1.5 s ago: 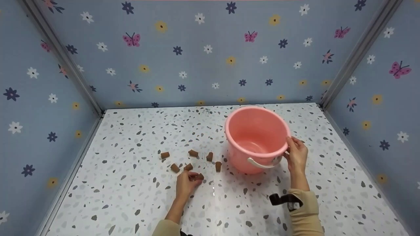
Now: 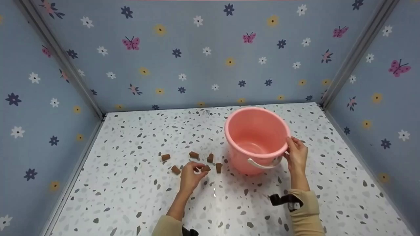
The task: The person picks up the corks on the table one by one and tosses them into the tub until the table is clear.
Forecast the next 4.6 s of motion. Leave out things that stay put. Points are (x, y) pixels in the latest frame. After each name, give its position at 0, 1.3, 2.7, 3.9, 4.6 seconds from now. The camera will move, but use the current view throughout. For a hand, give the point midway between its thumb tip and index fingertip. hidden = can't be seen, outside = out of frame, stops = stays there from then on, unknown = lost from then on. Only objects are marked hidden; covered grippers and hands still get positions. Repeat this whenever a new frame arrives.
brown cork: (206, 168) (225, 146) (250, 129) (257, 146) (257, 146)
left hand: (202, 166) (221, 142) (246, 127) (225, 126) (207, 138)

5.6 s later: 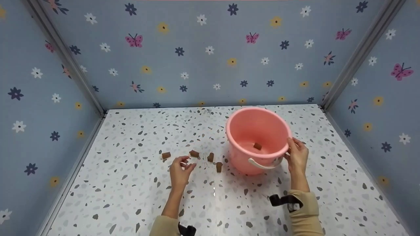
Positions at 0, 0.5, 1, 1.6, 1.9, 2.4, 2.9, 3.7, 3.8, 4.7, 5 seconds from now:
brown cork: (189, 168) (189, 168) (189, 168) (189, 167) (189, 167) (190, 166) (192, 160) (202, 149) (205, 148) (233, 139) (242, 136)
left hand: (188, 157) (185, 163) (184, 165) (184, 165) (184, 164) (184, 164) (186, 159) (198, 147) (201, 146) (229, 136) (237, 134)

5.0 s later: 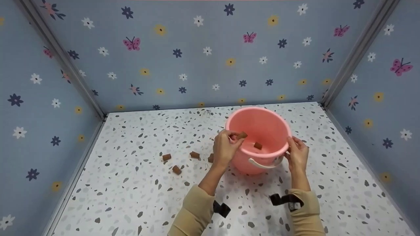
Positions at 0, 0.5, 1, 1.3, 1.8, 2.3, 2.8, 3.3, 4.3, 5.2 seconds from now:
brown cork: (242, 136) (250, 131) (256, 139) (259, 144) (265, 153) stops
left hand: (237, 134) (244, 130) (244, 125) (240, 124) (230, 127) (218, 132) (208, 139) (197, 145) (179, 157) (174, 166)

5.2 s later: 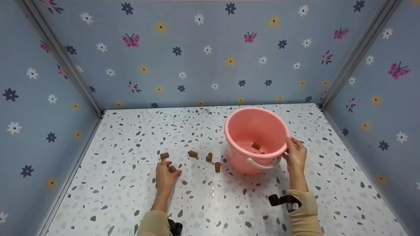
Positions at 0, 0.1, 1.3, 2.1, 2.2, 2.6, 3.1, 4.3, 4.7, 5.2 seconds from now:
brown cork: (173, 169) (173, 169) (179, 162) (195, 149) (198, 147) (208, 144) (225, 137) (258, 152) stops
left hand: (172, 164) (171, 165) (177, 159) (194, 145) (197, 144) (208, 140) (224, 133) (242, 123) (232, 118) (212, 118)

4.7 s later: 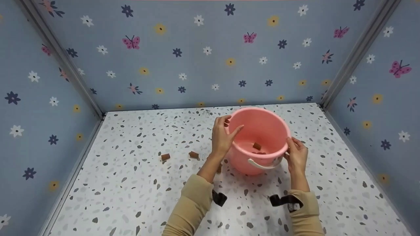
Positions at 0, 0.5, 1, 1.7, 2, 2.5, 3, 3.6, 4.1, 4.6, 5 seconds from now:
brown cork: (165, 157) (165, 157) (165, 157) (165, 157) (165, 157) (165, 157) (165, 157) (165, 157) (166, 157) (168, 152) (170, 145)
left hand: (233, 118) (213, 119) (195, 126) (176, 137) (170, 142) (163, 150) (162, 153) (162, 153) (162, 155) (164, 150) (167, 143)

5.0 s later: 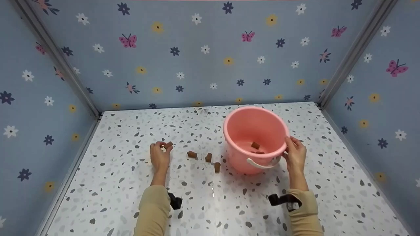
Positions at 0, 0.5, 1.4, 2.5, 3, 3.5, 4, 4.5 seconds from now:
brown cork: (168, 145) (178, 135) (208, 126) (245, 129) (247, 149) stops
left hand: (165, 143) (174, 133) (205, 123) (240, 126) (236, 122) (223, 120) (210, 127) (199, 135)

